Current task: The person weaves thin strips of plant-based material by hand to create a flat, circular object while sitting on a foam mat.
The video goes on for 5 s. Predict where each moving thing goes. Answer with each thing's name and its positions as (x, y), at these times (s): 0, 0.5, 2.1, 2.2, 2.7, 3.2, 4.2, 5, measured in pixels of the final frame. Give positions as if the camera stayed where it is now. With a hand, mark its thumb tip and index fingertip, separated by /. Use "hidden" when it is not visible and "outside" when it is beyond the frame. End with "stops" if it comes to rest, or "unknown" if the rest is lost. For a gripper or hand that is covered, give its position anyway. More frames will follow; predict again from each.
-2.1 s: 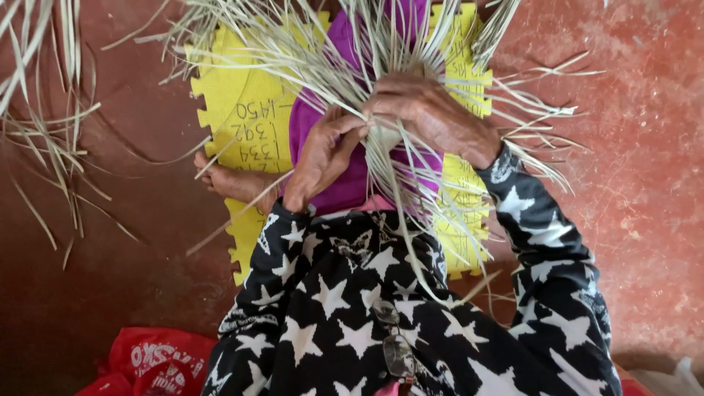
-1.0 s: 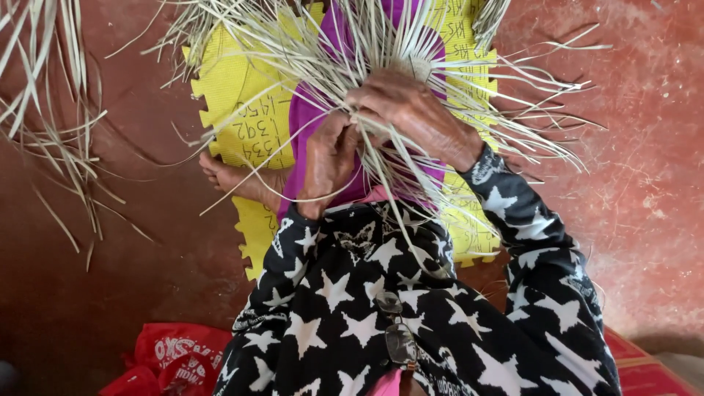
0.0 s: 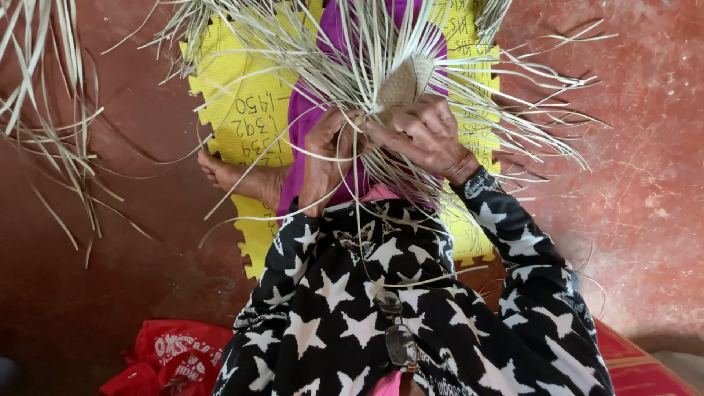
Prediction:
round woven straw piece with loose strips: (398, 95) (399, 94) (393, 94) (394, 92) (396, 83) (400, 81) (392, 93) (398, 77)
left hand: (357, 120)/(363, 114) (358, 122)/(368, 126) (368, 118)/(371, 103) (370, 118)/(371, 102) (370, 123)/(368, 116) (341, 143)/(374, 95) outside (370, 101)/(361, 94)
right hand: (391, 115)/(370, 114) (381, 132)/(376, 128) (353, 97)/(365, 88) (354, 96)/(363, 90) (355, 91)/(358, 86) (367, 154)/(380, 108) (438, 147)/(444, 142) (371, 139)/(390, 139)

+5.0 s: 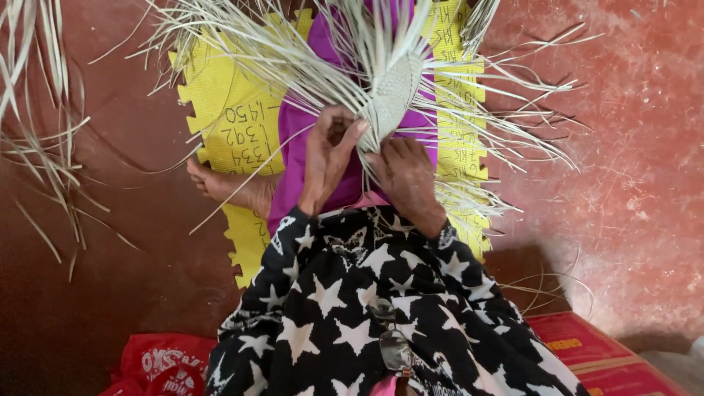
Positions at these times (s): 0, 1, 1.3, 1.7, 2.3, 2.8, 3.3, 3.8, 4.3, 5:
round woven straw piece with loose strips: (391, 99) (428, 100) (420, 96) (413, 96) (400, 113) (402, 112) (412, 119) (414, 105) (406, 98) (408, 100)
left hand: (364, 123)/(354, 116) (419, 107)/(414, 90) (404, 97)/(398, 82) (387, 105)/(380, 99) (379, 116)/(366, 101) (386, 117)/(376, 109) (378, 115)/(380, 109) (376, 111)/(377, 113) (352, 115)/(349, 116) (378, 111)/(382, 117)
right hand: (364, 158)/(383, 158) (379, 159)/(390, 166) (371, 158)/(383, 166) (410, 122)/(404, 112) (392, 115)/(377, 103) (391, 109)/(383, 106) (382, 116)/(390, 118) (296, 239)/(280, 238) (398, 103)/(389, 94) (396, 142)/(399, 109)

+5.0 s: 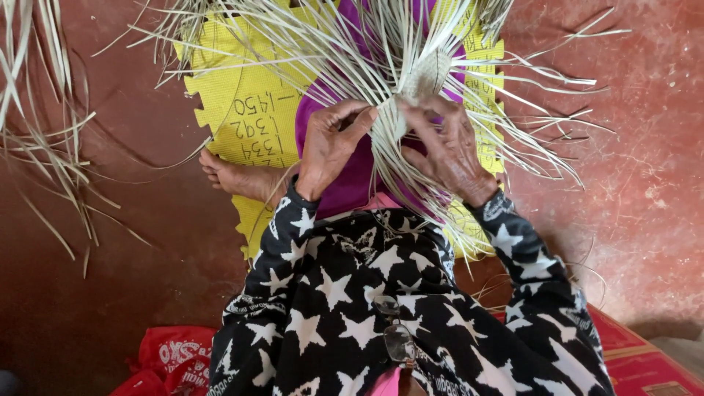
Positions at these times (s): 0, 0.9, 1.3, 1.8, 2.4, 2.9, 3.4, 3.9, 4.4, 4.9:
left hand: (377, 110)/(381, 117) (376, 118)/(384, 112) (379, 117)/(378, 109) (373, 119)/(382, 123) (369, 117)/(376, 116) (366, 114)/(374, 117) (378, 124)/(376, 112) (378, 113)/(380, 104) (385, 116)/(385, 118) (390, 128)/(384, 114)
right hand: (397, 140)/(400, 106) (390, 103)/(385, 89) (395, 105)/(387, 101) (390, 130)/(378, 128) (389, 129)/(382, 125) (384, 114)/(382, 104) (378, 106)/(374, 93) (395, 117)/(385, 121) (384, 96)/(386, 93) (381, 108)/(384, 113)

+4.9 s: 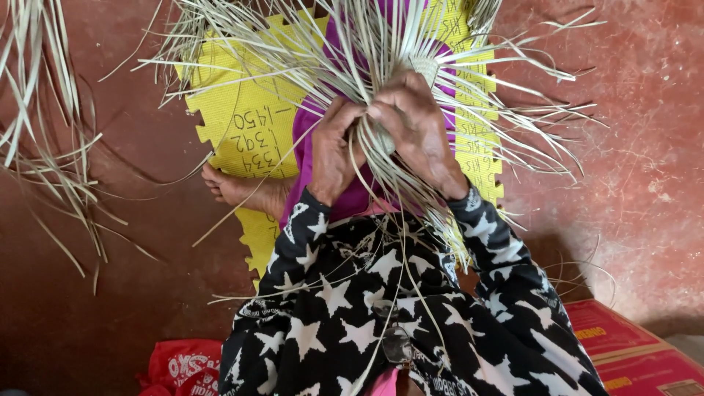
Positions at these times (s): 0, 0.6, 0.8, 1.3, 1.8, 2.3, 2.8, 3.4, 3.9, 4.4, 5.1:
round woven straw piece with loose strips: (398, 103) (401, 101) (398, 102) (415, 118) (419, 105) (392, 85) (377, 79) (404, 67) (390, 69) (364, 82) (360, 79)
left hand: (380, 129)/(373, 116) (365, 116)/(364, 114) (334, 85)/(339, 93) (247, 69)/(273, 65) (406, 115)/(398, 114) (362, 99)/(354, 90) (344, 106)/(336, 93) (368, 103)/(370, 99) (369, 76)/(355, 56) (335, 109)/(332, 80) (331, 87)/(329, 107)
right hand: (368, 110)/(372, 115) (356, 171)/(362, 151) (398, 183)/(390, 156) (442, 132)/(462, 115) (486, 141)/(520, 145) (340, 194)/(410, 126) (519, 108)/(534, 63) (386, 112)/(371, 99) (377, 78)/(368, 68) (276, 165)/(298, 177) (337, 78)/(327, 77)

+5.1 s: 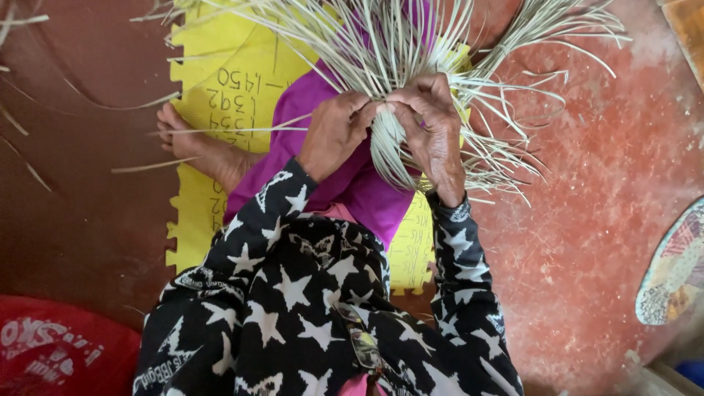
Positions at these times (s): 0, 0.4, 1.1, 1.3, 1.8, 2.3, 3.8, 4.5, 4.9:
left hand: (378, 108)/(365, 123) (387, 126)/(379, 123) (380, 124)/(378, 125) (384, 124)/(383, 130) (384, 125)/(390, 128) (385, 127)/(388, 127) (391, 122)/(396, 124) (385, 124)/(401, 125) (394, 113)/(400, 117)
right hand: (392, 103)/(387, 98) (419, 125)/(439, 108) (401, 139)/(400, 116) (392, 128)/(380, 120) (396, 123)/(390, 116) (398, 121)/(394, 110) (403, 108)/(398, 103) (402, 116)/(402, 113) (413, 132)/(408, 124)

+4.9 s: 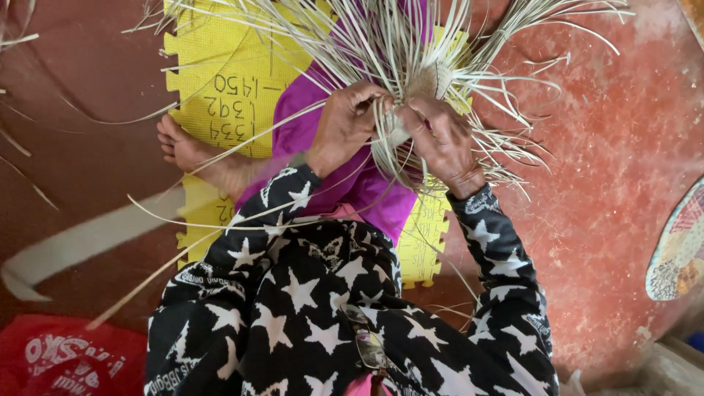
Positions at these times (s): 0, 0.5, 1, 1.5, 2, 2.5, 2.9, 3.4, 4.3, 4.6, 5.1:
round woven straw piece with loose strips: (411, 106) (414, 111) (421, 110) (420, 110) (426, 116) (424, 111) (425, 109) (428, 108) (412, 109) (420, 106) (420, 120)
left hand: (385, 100)/(391, 103) (395, 116)/(398, 114) (399, 109)/(399, 114) (407, 122)/(408, 121) (414, 128)/(413, 119) (402, 117)/(403, 117) (409, 122)/(401, 118) (412, 116)/(406, 92) (329, 26)/(341, 43) (368, 93)/(365, 127) (412, 41)/(392, 54)
right hand: (406, 119)/(400, 111) (401, 102)/(403, 91) (415, 122)/(412, 115) (422, 120)/(413, 124) (416, 109)/(418, 105) (406, 132)/(403, 129) (369, 151)/(393, 119) (393, 129)/(402, 114) (446, 168)/(502, 163) (464, 138)/(461, 129) (370, 167)/(386, 173)

